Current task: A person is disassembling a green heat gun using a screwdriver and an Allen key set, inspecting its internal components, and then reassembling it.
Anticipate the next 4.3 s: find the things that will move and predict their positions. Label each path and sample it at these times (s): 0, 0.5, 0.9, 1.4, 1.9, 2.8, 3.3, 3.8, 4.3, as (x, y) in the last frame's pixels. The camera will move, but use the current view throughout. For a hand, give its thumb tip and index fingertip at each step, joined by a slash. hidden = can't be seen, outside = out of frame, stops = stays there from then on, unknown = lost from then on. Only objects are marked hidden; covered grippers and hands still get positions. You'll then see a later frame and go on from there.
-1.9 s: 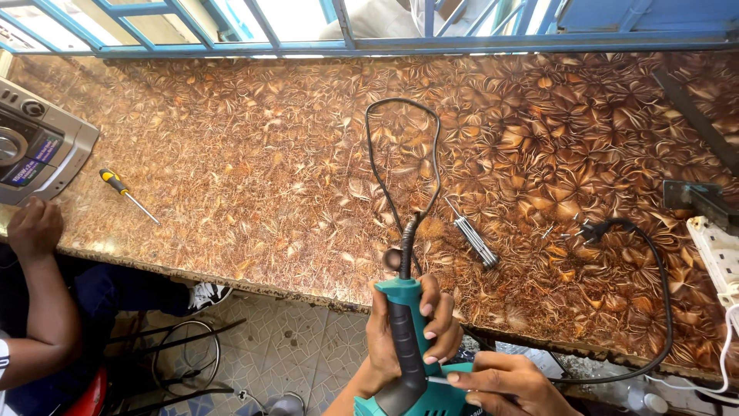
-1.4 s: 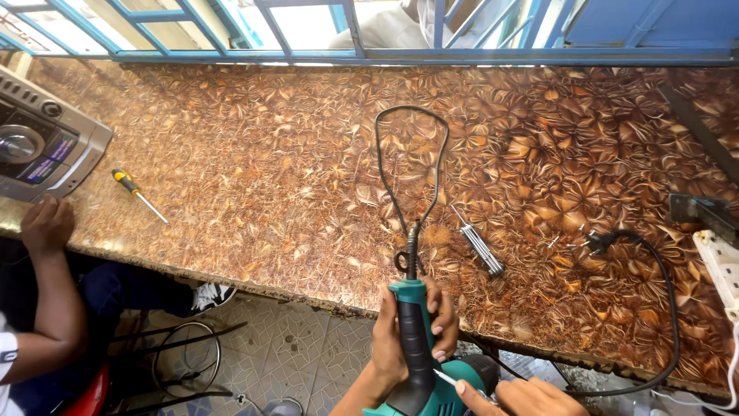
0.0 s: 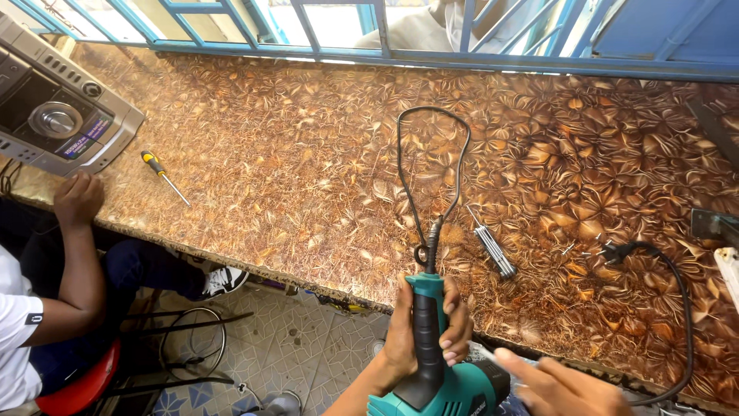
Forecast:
green corded heat gun: (441, 387) (451, 383) (455, 385) (456, 384) (456, 375) (487, 328) (496, 305) (503, 296) (503, 298)
clear-handled tester screwdriver: (497, 359) (475, 350) (478, 353) (477, 350) (492, 347) (574, 335) (552, 284) (494, 296) (471, 301)
black L-shaped grip cover: (427, 347) (436, 347) (441, 353) (442, 351) (443, 346) (469, 294) (479, 278) (477, 274) (482, 279)
left hand: (404, 283)/(447, 313) (415, 284)/(455, 316) (421, 287)/(465, 322) (426, 285)/(467, 321) (424, 275)/(457, 322) (428, 263)/(455, 268) (451, 272)/(469, 263) (445, 260)/(464, 262) (445, 263)/(464, 264)
right hand: (526, 383)/(500, 357) (510, 368)/(478, 344) (502, 368)/(480, 343) (502, 366)/(473, 342) (522, 377)/(496, 340) (526, 357)/(568, 301) (535, 290)/(544, 264) (498, 324)/(498, 286) (482, 329)/(470, 293)

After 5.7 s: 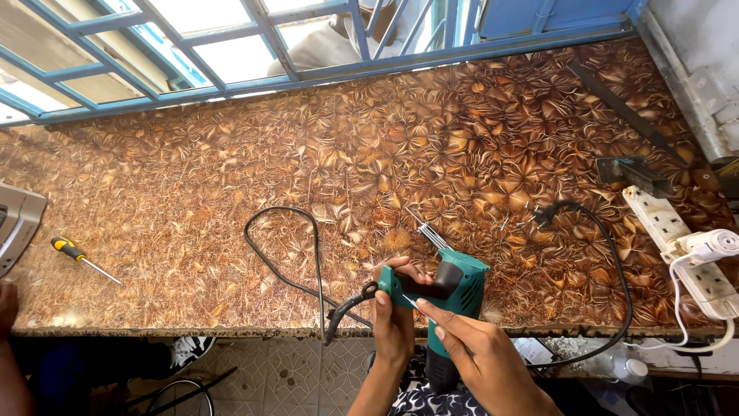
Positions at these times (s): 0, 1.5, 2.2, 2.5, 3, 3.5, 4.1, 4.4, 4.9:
green corded heat gun: (450, 298) (451, 301) (448, 299) (433, 282) (417, 267) (408, 271) (421, 295) (425, 300) (419, 290)
clear-handled tester screwdriver: (420, 309) (420, 310) (416, 306) (433, 309) (485, 299) (471, 305) (454, 293) (456, 299) (442, 291)
black L-shaped grip cover: (430, 288) (427, 287) (426, 284) (414, 271) (379, 260) (375, 249) (414, 264) (427, 272) (408, 260)
left hand: (379, 292)/(407, 264) (385, 273)/(406, 277) (385, 268)/(409, 275) (364, 258)/(387, 267) (301, 257)/(329, 264) (328, 246)/(358, 244) (391, 239)/(401, 248) (420, 252)/(416, 249) (392, 240)/(399, 245)
right hand: (439, 331)/(419, 299) (433, 339)/(420, 301) (429, 341)/(418, 302) (439, 331)/(433, 296) (474, 302)/(465, 287) (464, 313)/(453, 291) (466, 320)/(450, 289) (478, 318)/(454, 301) (457, 315)/(441, 286)

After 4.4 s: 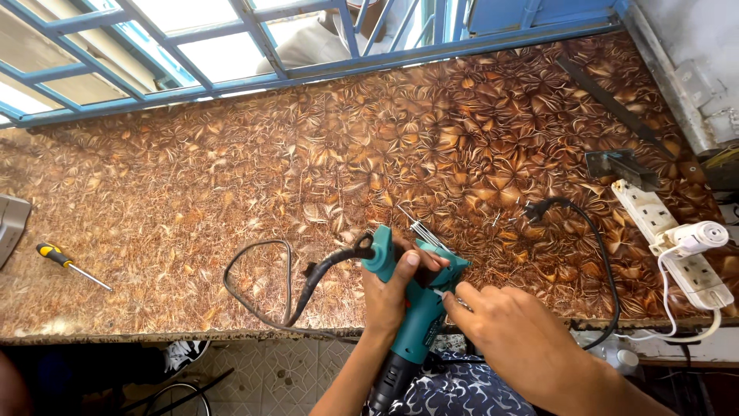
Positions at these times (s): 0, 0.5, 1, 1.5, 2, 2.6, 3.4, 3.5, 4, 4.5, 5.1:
green corded heat gun: (420, 303) (414, 293) (417, 299) (413, 296) (412, 287) (409, 292) (403, 272) (402, 272) (400, 275) (398, 272) (390, 274)
clear-handled tester screwdriver: (451, 299) (437, 292) (435, 295) (432, 289) (420, 282) (432, 285) (409, 271) (409, 269) (428, 270) (419, 251) (403, 269)
black L-shaped grip cover: (421, 274) (403, 263) (406, 264) (402, 265) (398, 253) (402, 258) (393, 248) (391, 248) (382, 247) (386, 242) (379, 242)
left hand: (414, 254)/(410, 251) (385, 243)/(393, 247) (380, 236)/(396, 251) (386, 240)/(387, 244) (378, 226)/(394, 244) (388, 236)/(391, 242) (372, 229)/(385, 234) (372, 230)/(383, 234) (369, 231)/(366, 230) (374, 226)/(369, 230) (368, 227)/(363, 234)
right hand: (474, 319)/(450, 301) (452, 316)/(436, 287) (457, 318)/(433, 289) (447, 306)/(424, 285) (436, 308)/(417, 276) (434, 294)/(419, 273) (417, 295)/(410, 267) (416, 294)/(413, 265) (423, 278)/(409, 263) (418, 253)/(403, 257) (412, 285)/(400, 262)

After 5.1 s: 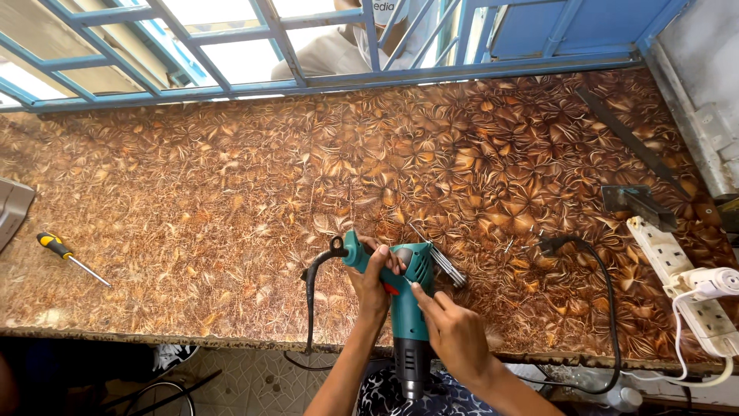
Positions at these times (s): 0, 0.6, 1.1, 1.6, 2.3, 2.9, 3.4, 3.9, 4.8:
green corded heat gun: (405, 295) (408, 299) (410, 302) (411, 304) (414, 317) (410, 319) (410, 316) (405, 311) (412, 301)
clear-handled tester screwdriver: (416, 289) (440, 282) (436, 270) (450, 283) (450, 292) (434, 309) (437, 305) (417, 293) (425, 281)
black L-shaped grip cover: (396, 261) (397, 270) (402, 272) (405, 275) (416, 282) (412, 278) (412, 273) (402, 268) (393, 263)
left hand: (386, 245)/(380, 251) (384, 250)/(382, 245) (398, 253)/(395, 242) (399, 260)/(398, 241) (407, 262)/(406, 261) (399, 262)/(395, 259) (406, 258)/(405, 269) (401, 257)/(394, 259) (394, 261)/(389, 252)
right hand: (423, 306)/(413, 282) (436, 298)/(427, 271) (456, 277)/(440, 279) (452, 291)/(437, 274) (458, 309)/(444, 289) (437, 312)/(421, 296) (434, 310)/(421, 290) (423, 318)/(416, 287) (431, 295)/(415, 273)

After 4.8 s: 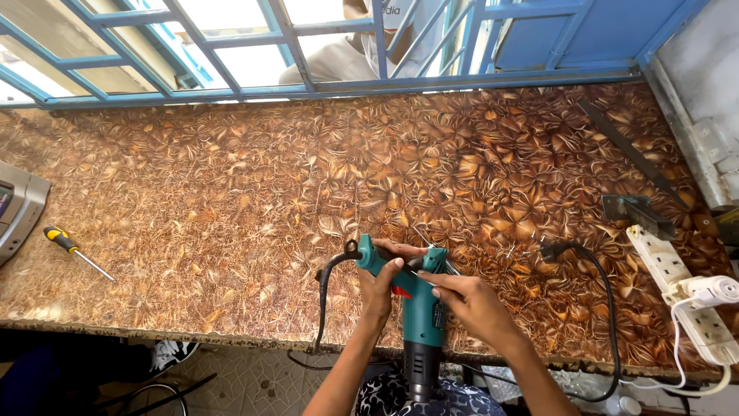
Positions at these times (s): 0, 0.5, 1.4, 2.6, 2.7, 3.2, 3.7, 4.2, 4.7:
green corded heat gun: (418, 297) (414, 297) (404, 289) (421, 302) (422, 307) (424, 333) (422, 347) (429, 332) (424, 323)
clear-handled tester screwdriver: (430, 281) (421, 285) (404, 270) (454, 263) (480, 248) (461, 291) (485, 296) (546, 267) (538, 279)
black L-shaped grip cover: (401, 260) (401, 262) (393, 258) (399, 270) (405, 275) (422, 303) (442, 311) (498, 270) (513, 270)
left hand: (401, 258)/(397, 250) (379, 255)/(386, 232) (370, 239)/(375, 236) (357, 250)/(373, 247) (355, 254)/(373, 252) (367, 276)/(403, 275) (356, 282)/(393, 290) (368, 251)/(387, 258) (353, 240)/(372, 245)
right hand: (435, 295)/(421, 272) (423, 302)/(415, 276) (407, 291)/(398, 265) (446, 275)/(441, 257) (462, 260)/(458, 247) (445, 299)/(433, 288) (467, 301)/(452, 287) (528, 268)/(523, 264) (528, 269)/(528, 265)

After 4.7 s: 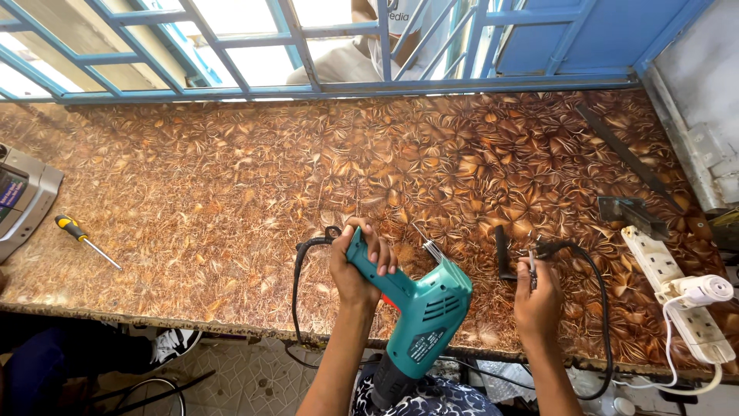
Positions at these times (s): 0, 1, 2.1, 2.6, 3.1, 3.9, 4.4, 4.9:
green corded heat gun: (418, 310) (401, 331) (436, 313) (424, 345) (420, 369) (431, 363) (428, 338) (432, 344)
clear-handled tester screwdriver: (533, 275) (537, 278) (548, 288) stops
left hand: (352, 229)/(370, 234) (299, 258)/(339, 282) (319, 256)/(369, 245) (397, 325)/(396, 282) (402, 383)/(407, 332) (423, 384)/(419, 332) (431, 378)/(408, 319) (423, 374)/(418, 303)
right hand: (524, 265)/(524, 262) (535, 289)/(540, 267) (449, 356)/(479, 289) (465, 403)/(443, 348) (407, 382)/(407, 355) (453, 366)/(433, 354) (461, 352)/(445, 336) (450, 345)/(431, 333)

